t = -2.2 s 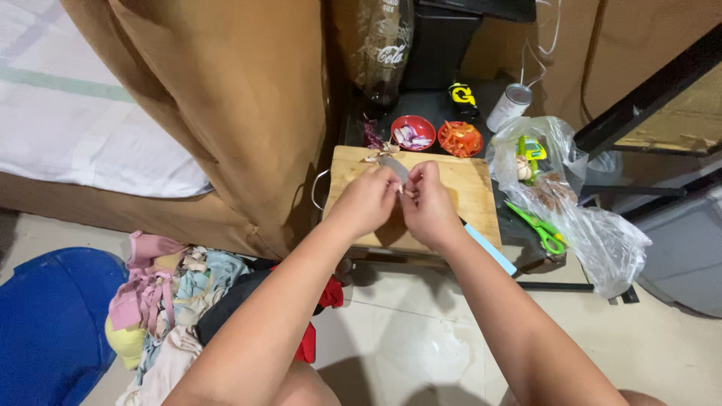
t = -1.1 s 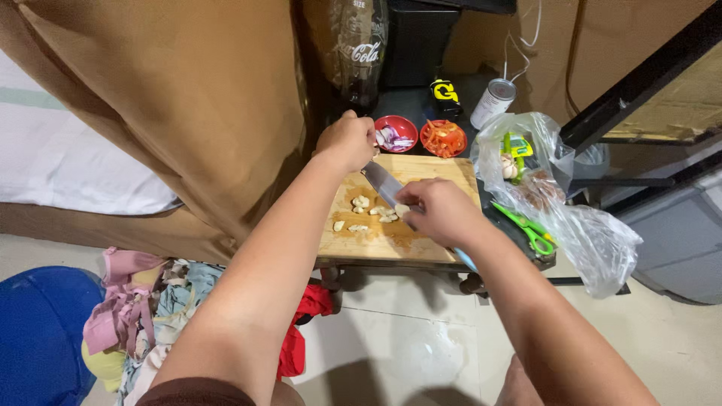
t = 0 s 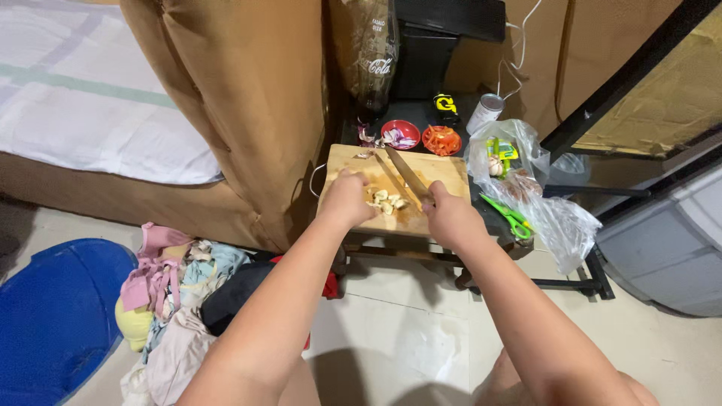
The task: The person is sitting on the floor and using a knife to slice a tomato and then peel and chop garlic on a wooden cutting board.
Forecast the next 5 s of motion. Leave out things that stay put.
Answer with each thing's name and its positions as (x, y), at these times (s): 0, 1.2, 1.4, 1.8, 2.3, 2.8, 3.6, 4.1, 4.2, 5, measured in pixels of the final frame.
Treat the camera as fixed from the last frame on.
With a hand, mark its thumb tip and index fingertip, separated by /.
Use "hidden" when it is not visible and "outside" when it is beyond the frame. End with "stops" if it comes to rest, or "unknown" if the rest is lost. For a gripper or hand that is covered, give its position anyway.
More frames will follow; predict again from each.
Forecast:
kitchen knife with light blue handle: (426, 198) (441, 208) (451, 201) (450, 202) (404, 231) (409, 220) (407, 222) (391, 227) (394, 230) (426, 209)
single garlic clove: hidden hidden hidden hidden (344, 195) (355, 201) hidden hidden hidden (364, 202)
left hand: (376, 216)/(366, 183) (399, 208)/(388, 178) (405, 185)/(402, 183) (375, 172)/(371, 174) (342, 197)/(342, 193) (347, 204)/(350, 200) (337, 180)/(337, 174) (387, 101)/(369, 85) (390, 140)/(369, 116) (364, 204)/(361, 203)
right hand: (427, 207)/(436, 198) (438, 215)/(451, 221) (446, 208)/(459, 215) (445, 208)/(456, 215) (405, 238)/(408, 232) (412, 231)/(418, 223) (414, 229)/(412, 218) (405, 238)/(402, 231) (406, 243)/(403, 234) (435, 231)/(438, 209)

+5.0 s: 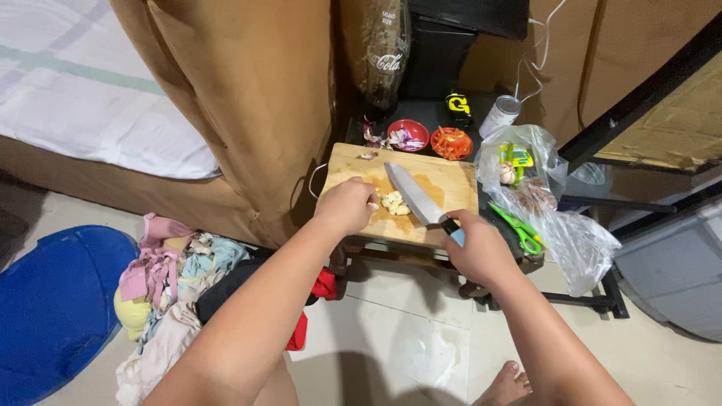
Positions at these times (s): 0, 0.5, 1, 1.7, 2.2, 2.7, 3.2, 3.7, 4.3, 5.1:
single garlic clove: (373, 205) (387, 206) (387, 196) (392, 197) (393, 195) (403, 197) (403, 192) (405, 200) (398, 202) (392, 204)
left hand: (373, 207)/(370, 206) (380, 208)/(382, 188) (378, 196)/(372, 177) (385, 192)/(373, 176) (383, 196)/(369, 178) (380, 197)/(365, 181) (375, 197)/(366, 188) (364, 170)/(363, 169) (396, 193)/(396, 202) (394, 203)/(396, 200)
right hand: (446, 241)/(452, 217) (392, 213)/(390, 209) (397, 205)/(393, 197) (403, 200)/(394, 193) (394, 203)/(396, 203) (404, 197)/(399, 200) (408, 194)/(406, 192) (406, 204)/(406, 199) (405, 206)/(403, 200) (409, 209)/(415, 197)

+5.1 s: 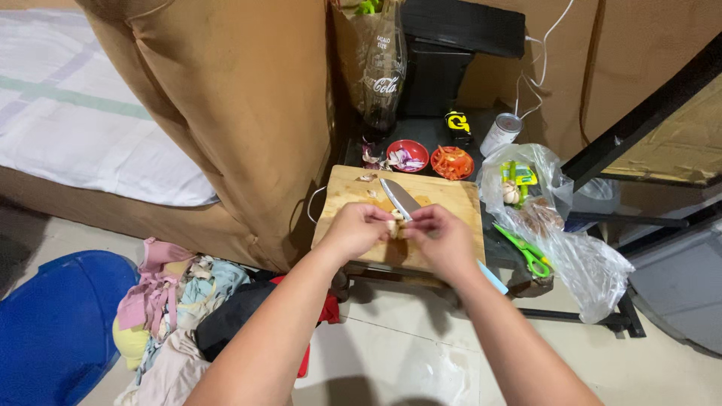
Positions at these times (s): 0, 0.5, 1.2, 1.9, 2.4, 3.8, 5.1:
kitchen knife with light blue handle: (440, 235) (447, 237) (430, 234) (443, 248) (452, 247) (420, 247) (409, 246)
single garlic clove: (390, 226) (371, 226) hidden hidden hidden hidden hidden
left hand: (391, 225)/(394, 221) (371, 237)/(368, 214) (384, 226)/(380, 209) (392, 225)/(389, 210) (385, 205)/(384, 206) (379, 223)/(380, 220) (380, 225)/(380, 226)
right hand: (407, 232)/(413, 218) (445, 251)/(454, 235) (430, 247)/(431, 227) (443, 259)/(460, 263) (452, 259)/(469, 259) (431, 271)/(416, 234) (424, 273)/(412, 234)

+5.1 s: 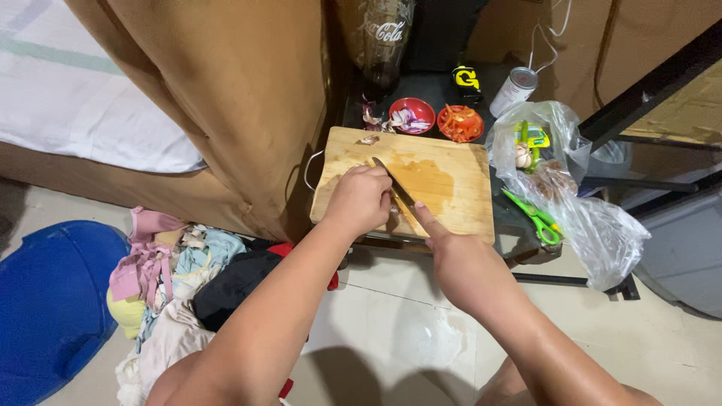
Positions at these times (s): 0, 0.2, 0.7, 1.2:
kitchen knife with light blue handle: (420, 217) (415, 212) (429, 222) (431, 226)
right hand: (432, 245)/(420, 204) (425, 242)/(417, 203) (432, 233)/(450, 242) (434, 238)/(453, 248)

